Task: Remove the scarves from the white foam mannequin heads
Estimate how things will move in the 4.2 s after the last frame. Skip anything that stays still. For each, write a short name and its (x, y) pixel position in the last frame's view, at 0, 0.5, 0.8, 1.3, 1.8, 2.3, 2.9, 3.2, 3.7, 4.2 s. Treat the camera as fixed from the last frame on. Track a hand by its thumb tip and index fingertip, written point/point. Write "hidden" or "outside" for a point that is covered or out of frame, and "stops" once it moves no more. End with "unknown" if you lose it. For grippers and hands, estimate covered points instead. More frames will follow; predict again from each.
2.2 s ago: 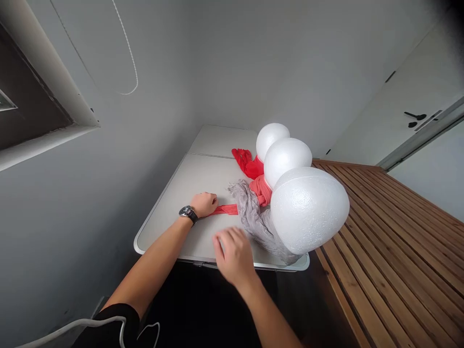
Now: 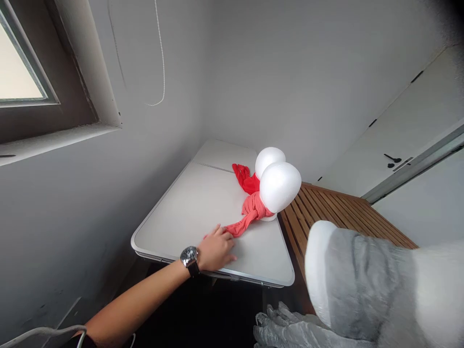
white foam mannequin head: hidden hidden (241, 220) (253, 227) stops
grey scarf: hidden hidden (229, 286) (227, 281) (225, 282) (224, 284) (222, 287) (226, 281) (219, 273) (227, 283)
left hand: (237, 259)/(236, 249) (209, 226)/(213, 217) (216, 268)/(221, 265) (226, 280)/(227, 277) (228, 263)/(225, 271) (224, 265)/(228, 268) (220, 265)/(223, 268) (211, 264)/(212, 273) (198, 266)/(198, 271) (230, 298)/(230, 311)

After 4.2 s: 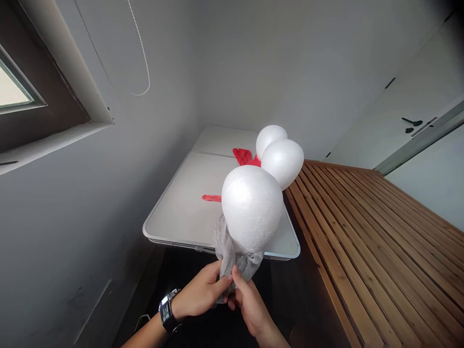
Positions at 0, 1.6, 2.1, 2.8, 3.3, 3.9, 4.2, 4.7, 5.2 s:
white foam mannequin head: (251, 210) (251, 210) (250, 212) (190, 131) (192, 135) (195, 139) stops
white foam mannequin head: (282, 164) (282, 164) (282, 164) (282, 164) (282, 164) (279, 164) (284, 160) (303, 159) (367, 158)
grey scarf: (233, 259) (272, 250) (256, 208) stops
coral pink scarf: (212, 198) (212, 198) (212, 198) (212, 198) (212, 198) (259, 182) (262, 180) (259, 187) (251, 210)
left hand: (235, 271)/(237, 282) (213, 203)/(213, 202) (246, 257)/(235, 219) (198, 156)/(190, 152) unknown
right hand: (234, 266)/(223, 277) (276, 227)/(278, 220) (254, 233)/(253, 226) (252, 235)/(248, 227) (260, 239)/(255, 232) (271, 166)/(311, 151) (277, 164)/(315, 147) unknown

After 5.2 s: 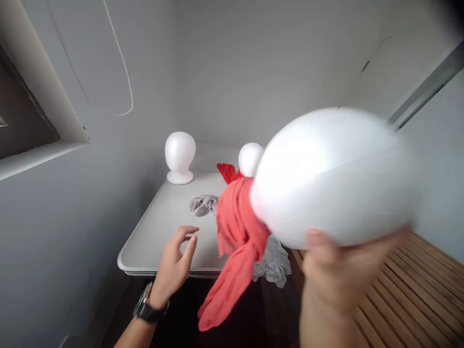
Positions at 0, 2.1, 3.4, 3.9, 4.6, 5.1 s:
white foam mannequin head: (323, 182) (235, 225) (235, 225) (210, 231) (157, 172) (167, 176)
coral pink scarf: (238, 232) (199, 250) (203, 209) (196, 215) stops
left hand: (197, 237)/(200, 231) (189, 249)/(194, 252) (193, 220)/(191, 207) (226, 269)/(215, 248) (171, 193)/(159, 183) (177, 205)/(154, 190)
right hand: (287, 227)/(373, 198) (250, 249)/(254, 261) (263, 230)/(263, 223) (233, 268)/(230, 247) (232, 294)/(229, 276) (246, 253)/(244, 236)

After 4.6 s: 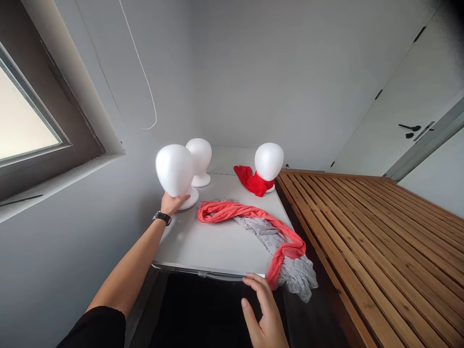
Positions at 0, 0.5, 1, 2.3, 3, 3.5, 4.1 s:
white foam mannequin head: (176, 175) (185, 179) stops
white foam mannequin head: (268, 164) (268, 164) (266, 162) hidden (236, 219) (236, 221) (241, 220)
bright red scarf: (252, 181) (252, 181) (250, 179) hidden (226, 278) (225, 283) (230, 285)
left hand: (189, 194)/(179, 185) (195, 206)/(175, 191) (196, 233)/(183, 216) (193, 233)/(192, 225) (231, 262)/(233, 258) (232, 268)/(241, 266) (238, 271)/(240, 271)
right hand: (247, 297)/(244, 278) (261, 256)/(259, 238) (259, 158)/(284, 143) unknown

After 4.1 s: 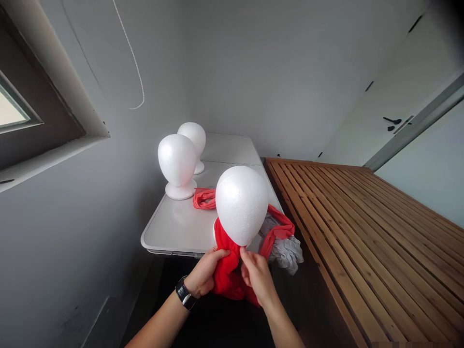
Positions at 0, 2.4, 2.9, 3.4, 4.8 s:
bright red scarf: (229, 264) (213, 233) (217, 230) (238, 234) (281, 225)
left hand: (233, 252)/(235, 253) (191, 222)/(191, 222) (186, 217)/(183, 219) (180, 215)/(175, 217) (237, 248)/(227, 221)
right hand: (244, 245)/(247, 267) (269, 215)/(274, 224) (266, 213)/(271, 214) (271, 212)/(275, 214) (257, 235)/(251, 227)

